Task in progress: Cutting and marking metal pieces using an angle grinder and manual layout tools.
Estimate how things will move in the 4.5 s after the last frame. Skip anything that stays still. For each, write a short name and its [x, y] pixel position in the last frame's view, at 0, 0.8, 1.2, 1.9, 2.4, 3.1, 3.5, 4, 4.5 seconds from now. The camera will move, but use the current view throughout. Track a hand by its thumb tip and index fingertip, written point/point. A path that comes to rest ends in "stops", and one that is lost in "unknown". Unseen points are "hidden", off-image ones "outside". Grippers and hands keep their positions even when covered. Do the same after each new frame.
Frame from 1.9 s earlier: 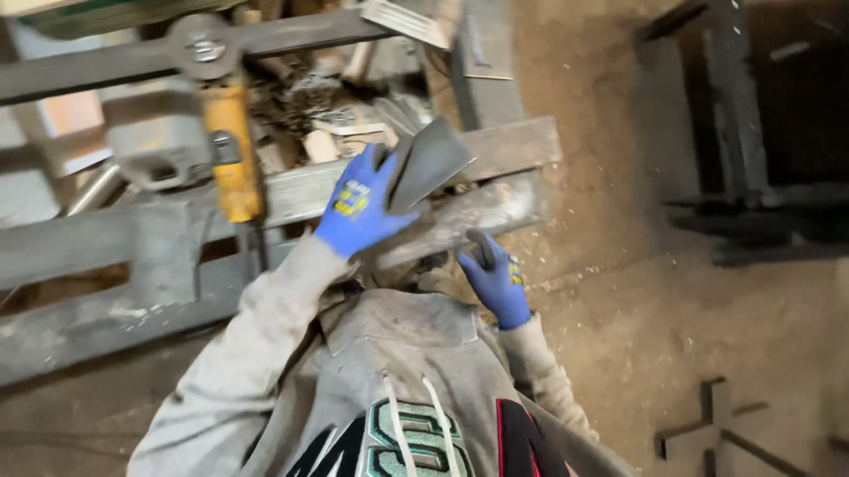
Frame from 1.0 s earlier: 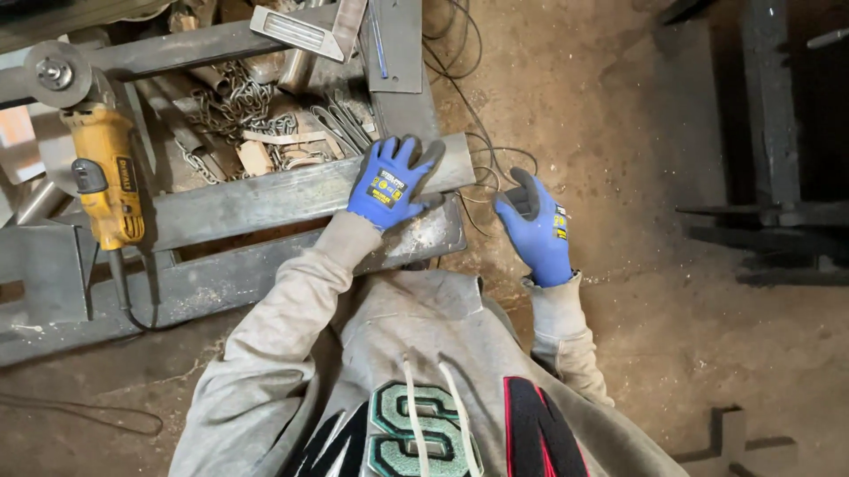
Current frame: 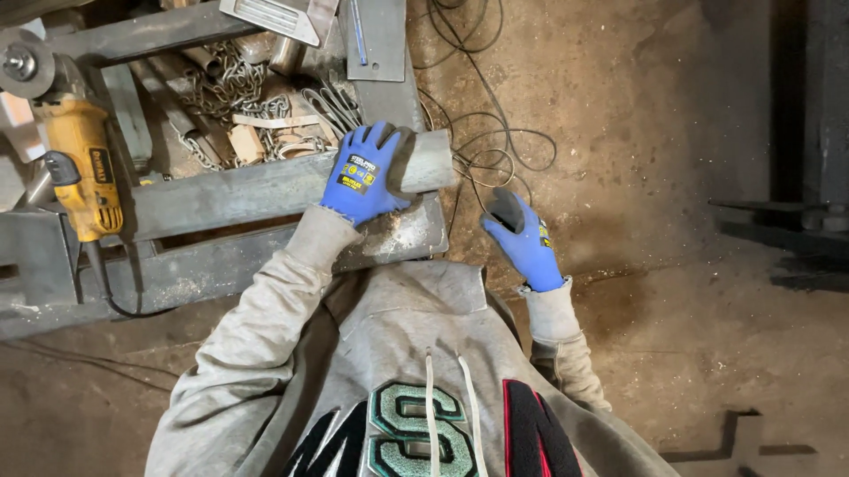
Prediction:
small steel template plate: [421, 163] [424, 161] [443, 153] [389, 157] [396, 160] stops
blue marking pen: [358, 30] [358, 30] [358, 30] [344, 5] [345, 123] [331, 135] [325, 140] [328, 134] [325, 129]
left hand: [415, 205]/[404, 130] [415, 203]/[405, 130] [423, 179]/[423, 133] [445, 205]/[444, 192] [450, 206]/[450, 204] [448, 212]/[450, 211] [451, 207]/[451, 208] [446, 213]/[446, 212] [454, 203]/[454, 204]
right hand: [484, 223]/[495, 191] [487, 213]/[499, 178] [408, 46]/[386, 14] outside [339, 123]/[330, 109] [329, 156]/[318, 129] [322, 164]/[314, 136] [328, 155]/[309, 117] [322, 149]/[308, 113]

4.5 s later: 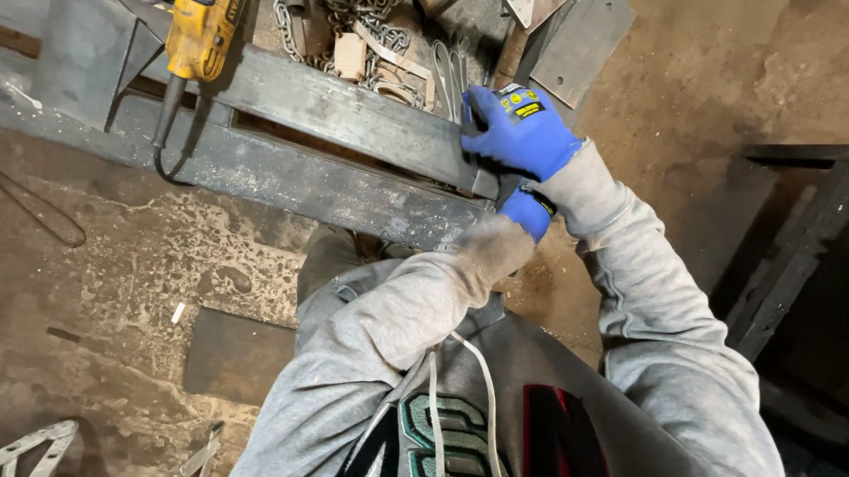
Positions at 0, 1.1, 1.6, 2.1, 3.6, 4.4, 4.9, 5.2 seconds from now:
small steel template plate: [488, 183] [487, 183] [491, 200] [303, 201] hidden [251, 205] stops
blue marking pen: [471, 122] [460, 109] [652, 115] [695, 303] [550, 386] [543, 355] [542, 339] [539, 332]
metal try square: [531, 12] [531, 12] [531, 12] [531, 12] [489, 153] [457, 227] [469, 240] [481, 237]
left hand: [513, 244]/[511, 245] [521, 208]/[528, 195] [511, 229]/[525, 189] [274, 248]/[284, 179] [397, 195]/[439, 152] [396, 252]/[433, 220] [399, 270]/[435, 236] [406, 280]/[465, 234]
right hand: [466, 140]/[472, 100] [453, 131]/[458, 117] [696, 115]/[713, 102] [715, 310]/[707, 300] [561, 404]/[568, 402] [550, 367]/[559, 364] [549, 348]/[555, 343] [547, 344]/[556, 336]

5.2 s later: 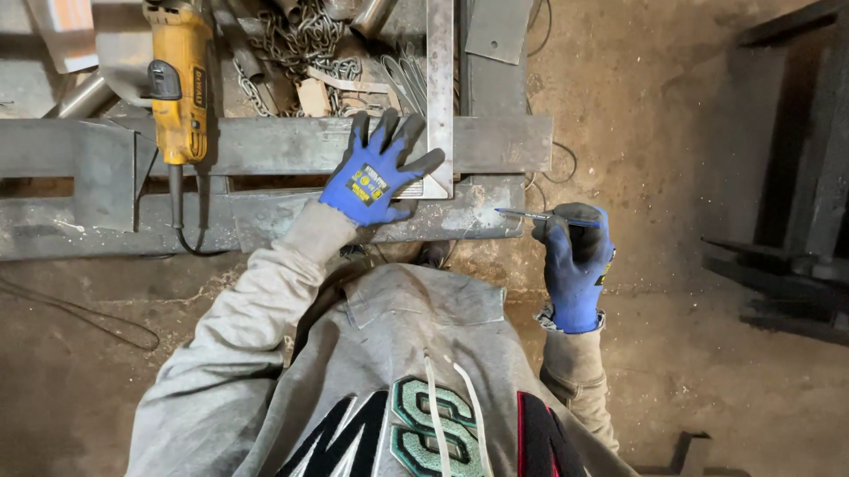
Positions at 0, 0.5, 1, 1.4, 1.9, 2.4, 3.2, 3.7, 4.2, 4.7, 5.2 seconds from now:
blue marking pen: [547, 217] [543, 220] [560, 219] [502, 202] [481, 198] [475, 152] [475, 148] [474, 176] [477, 182] [478, 161] [476, 150]
metal try square: [439, 130] [455, 112] stops
left hand: [409, 217]/[444, 152] [418, 204]/[457, 141] stops
right hand: [556, 224]/[563, 213] [556, 223]/[557, 216] [567, 221]/[571, 215] [501, 215]/[502, 201] [475, 211]/[478, 189] [466, 171]/[473, 145] [469, 156]/[468, 140] [470, 185]/[473, 166] [473, 192]/[485, 174] [478, 169]/[482, 162] [479, 163]/[480, 145]

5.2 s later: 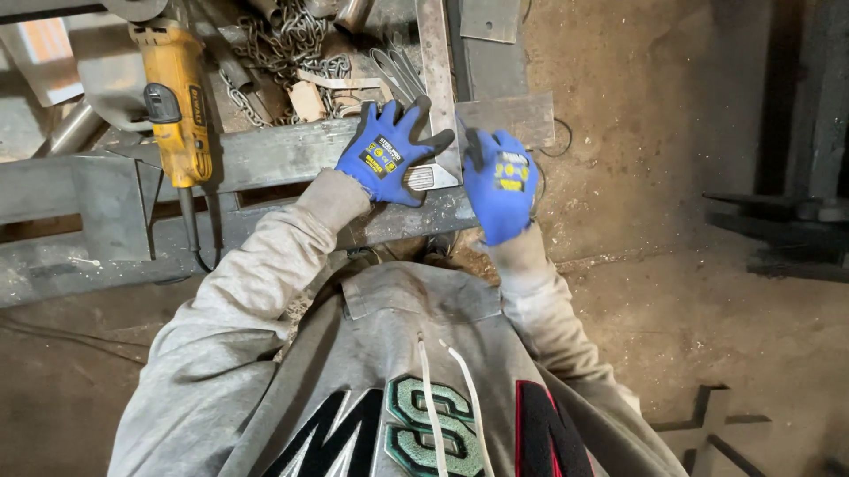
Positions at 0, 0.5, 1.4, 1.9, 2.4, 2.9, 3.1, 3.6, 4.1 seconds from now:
blue marking pen: [470, 143] [474, 173] [469, 167] [465, 137] [467, 143] [510, 171] [500, 163] [477, 143] [497, 136]
right hand: [474, 157]/[473, 138] [470, 178]/[473, 159] [467, 178]/[470, 163] [465, 146]/[466, 135] [465, 145]/[468, 145] [516, 195]/[526, 167] [511, 195]/[515, 164] [487, 162]/[478, 126] [495, 142]/[495, 130]

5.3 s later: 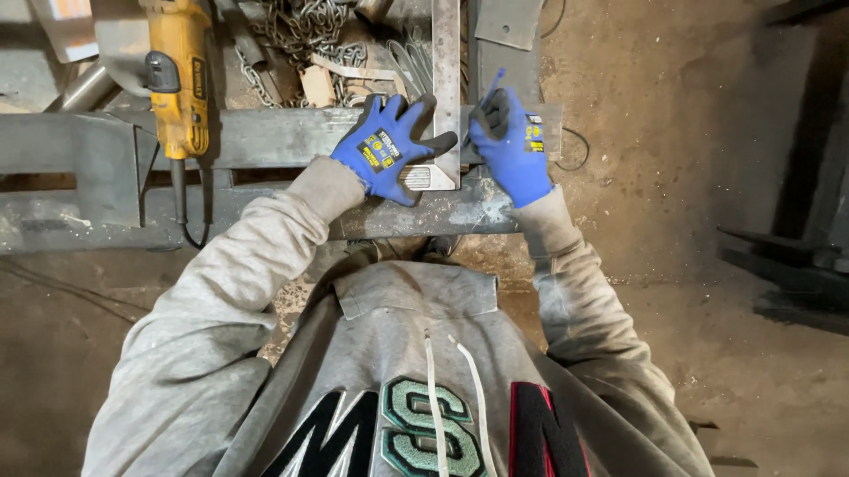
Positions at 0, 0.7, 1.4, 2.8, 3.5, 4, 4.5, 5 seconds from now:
blue marking pen: [483, 109] [552, 66] [498, 188] hidden hidden hidden hidden hidden
metal try square: [446, 114] [447, 112] [253, 142] hidden hidden hidden hidden hidden
yellow angle grinder: [178, 66] [178, 66] [178, 66] [184, 113] [628, 311] [603, 307] [587, 308] [557, 287]
long flat steel bar: [281, 138] [281, 138] [281, 138] [281, 138] [256, 162] [285, 161] [313, 166] [318, 167]
left hand: [410, 207]/[454, 138] [421, 209]/[445, 137] [264, 231]/[255, 212] [186, 145]/[159, 102] [367, 199]/[358, 117] [420, 206]/[415, 136] [455, 207]/[464, 128] [456, 209]/[470, 132]
right hand: [473, 115]/[483, 110] [534, 78]/[551, 58] [503, 204]/[516, 184] [288, 301]/[294, 271] [646, 383]/[583, 330] [613, 334]/[588, 294] [587, 327]/[570, 296] [527, 316]/[562, 276]

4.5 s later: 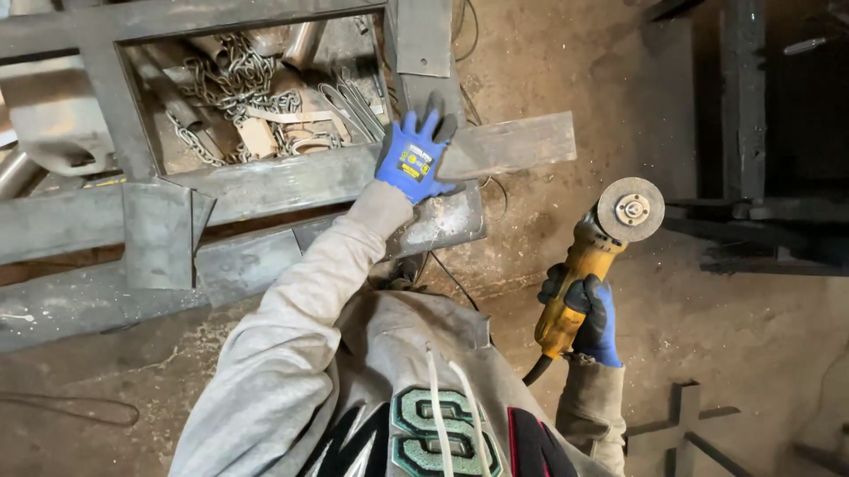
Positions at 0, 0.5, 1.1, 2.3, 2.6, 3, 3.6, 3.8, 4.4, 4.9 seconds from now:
yellow angle grinder: [589, 265] [559, 251] [544, 237] [541, 236] [542, 236] [543, 235] [545, 230] [547, 231] [547, 222] [545, 214]
long flat steel bar: [299, 183] [305, 182] [310, 183] [317, 183] stops
left hand: [452, 195]/[448, 120] [453, 196]/[456, 121] [449, 195]/[449, 128] [454, 197]/[457, 121] [451, 197]/[457, 124] [449, 198]/[450, 134] [450, 196]/[455, 128] [453, 196]/[450, 138] [452, 197]/[450, 139] [455, 196]/[457, 126]
right hand: [594, 281]/[570, 258] [539, 282]/[561, 241] [523, 268]/[567, 221] [523, 263]/[556, 216] [522, 264]/[558, 217] [522, 265]/[561, 218] [526, 263]/[560, 216] [525, 264]/[561, 218] [527, 256]/[560, 208] [529, 248]/[557, 215]

